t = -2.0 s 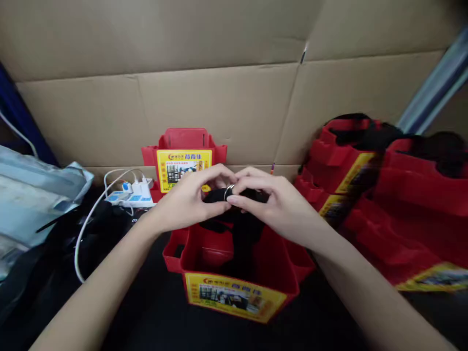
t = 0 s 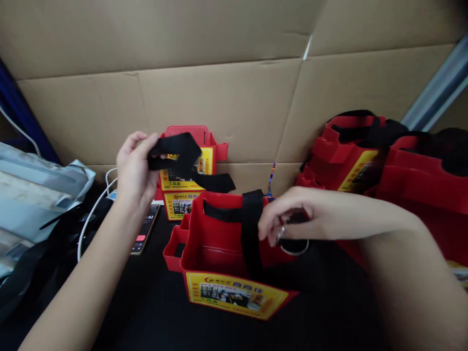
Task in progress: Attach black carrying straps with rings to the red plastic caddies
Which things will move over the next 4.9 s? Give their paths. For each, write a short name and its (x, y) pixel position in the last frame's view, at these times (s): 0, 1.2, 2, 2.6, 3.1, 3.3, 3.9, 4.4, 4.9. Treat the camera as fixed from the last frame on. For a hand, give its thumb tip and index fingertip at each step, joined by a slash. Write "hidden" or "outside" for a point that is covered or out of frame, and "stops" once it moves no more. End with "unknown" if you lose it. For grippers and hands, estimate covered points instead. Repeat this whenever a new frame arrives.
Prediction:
red plastic caddy with yellow label: (238, 261) (235, 269) (241, 268) (237, 265) (235, 249) (237, 249) (221, 253) (216, 256) (215, 257)
black strap with metal rings: (250, 214) (238, 247) (235, 281) (220, 261) (226, 220) (224, 237) (230, 235) (242, 239) (255, 239)
left hand: (162, 135)/(150, 141) (205, 200)/(201, 203) (207, 200)/(205, 201) (208, 202)/(205, 206) (202, 196)/(198, 201) (211, 201)/(215, 198) (196, 202)/(202, 199) (196, 203)/(199, 202) (195, 202)/(197, 203)
right hand: (275, 228)/(262, 240) (278, 262)/(276, 272) (220, 249)/(224, 263) (220, 221)/(207, 219) (253, 229)/(237, 225) (245, 199)/(232, 187) (260, 205)/(244, 193) (253, 208)/(251, 212) (266, 208)/(258, 204)

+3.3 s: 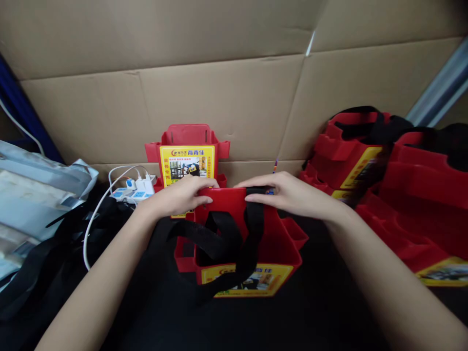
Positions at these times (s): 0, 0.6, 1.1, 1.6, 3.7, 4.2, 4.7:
red plastic caddy with yellow label: (240, 246) (224, 249) (220, 253) (219, 253) (213, 254) (224, 255) (291, 207)
black strap with metal rings: (227, 234) (233, 233) (244, 236) (257, 236) hidden hidden (349, 252)
left hand: (213, 199)/(218, 195) (199, 199)/(204, 197) (198, 200)/(202, 200) (198, 200)/(199, 201) (194, 200)/(205, 195) (186, 240)/(192, 208) (271, 214)/(263, 208)
right hand: (247, 197)/(234, 185) (263, 202)/(247, 191) (255, 206)/(253, 210) (269, 206)/(260, 202) unknown

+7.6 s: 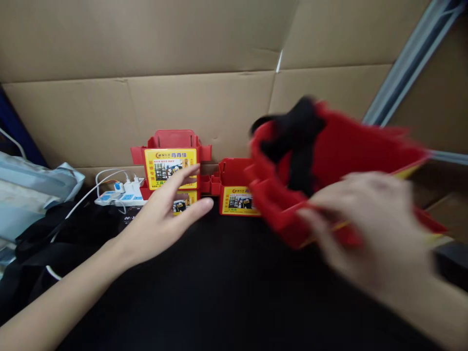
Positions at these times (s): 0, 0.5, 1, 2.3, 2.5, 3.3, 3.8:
red plastic caddy with yellow label: (336, 175) (210, 225) (206, 229) stops
black strap with metal rings: (296, 141) (205, 199) (202, 199) (211, 180) (194, 183) (192, 186) (206, 196)
left hand: (206, 202)/(202, 167) (187, 207)/(205, 192) (183, 234)/(204, 243) (222, 204)/(221, 207) (211, 186)/(213, 183) (210, 200)/(210, 198) (194, 193)/(202, 200)
right hand: (302, 215)/(307, 212) (188, 255)/(179, 249) (225, 228)/(226, 241) (227, 166)/(221, 167) (224, 175)/(226, 168) (212, 199)/(217, 202) (258, 223)/(255, 215)

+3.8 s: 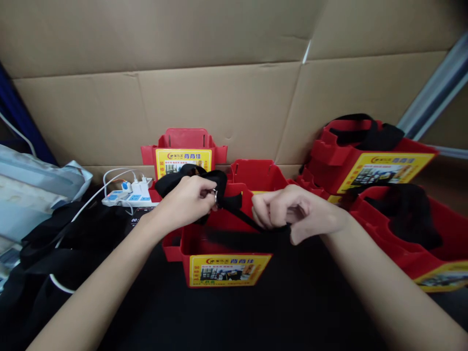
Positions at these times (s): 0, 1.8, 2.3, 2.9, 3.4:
black strap with metal rings: (223, 203) (191, 187) (195, 200) (211, 223) (223, 229)
left hand: (210, 199)/(219, 208) (116, 134)/(116, 136) (171, 175)/(185, 170) (191, 193)/(194, 181) (188, 194)/(204, 200)
right hand: (300, 246)/(292, 234) (308, 211)/(294, 215) (222, 226)/(211, 200) (225, 235)/(236, 239) (255, 236)/(262, 243)

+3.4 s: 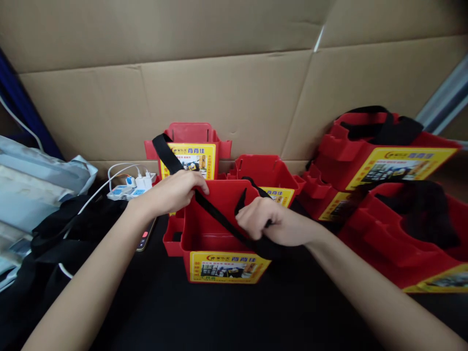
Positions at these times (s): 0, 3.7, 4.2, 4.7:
red plastic caddy with yellow label: (225, 236) (216, 261) stops
black strap with metal rings: (227, 224) (230, 241) (274, 242) (302, 250)
left hand: (191, 189)/(208, 195) (211, 203)/(201, 206) (212, 204)/(203, 207) (199, 228)/(206, 193)
right hand: (259, 232)/(266, 238) (248, 217)/(240, 221) (255, 213)/(247, 219) (297, 247)/(286, 222)

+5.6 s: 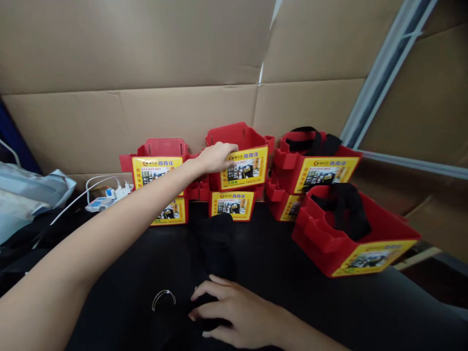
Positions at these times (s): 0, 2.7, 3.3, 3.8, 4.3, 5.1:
red plastic caddy with yellow label: (238, 158) (229, 167) stops
black strap with metal rings: (205, 273) (29, 225) stops
red plastic caddy with yellow label: (355, 234) (201, 242) (193, 249) stops
black strap with metal rings: (347, 207) (209, 213) (205, 214) (204, 213) (201, 220) (202, 220)
right hand: (208, 336)/(190, 322) (172, 265)/(159, 264) (204, 218)/(207, 226) (206, 214)/(207, 222) (192, 204)/(192, 207) (196, 197)/(193, 200)

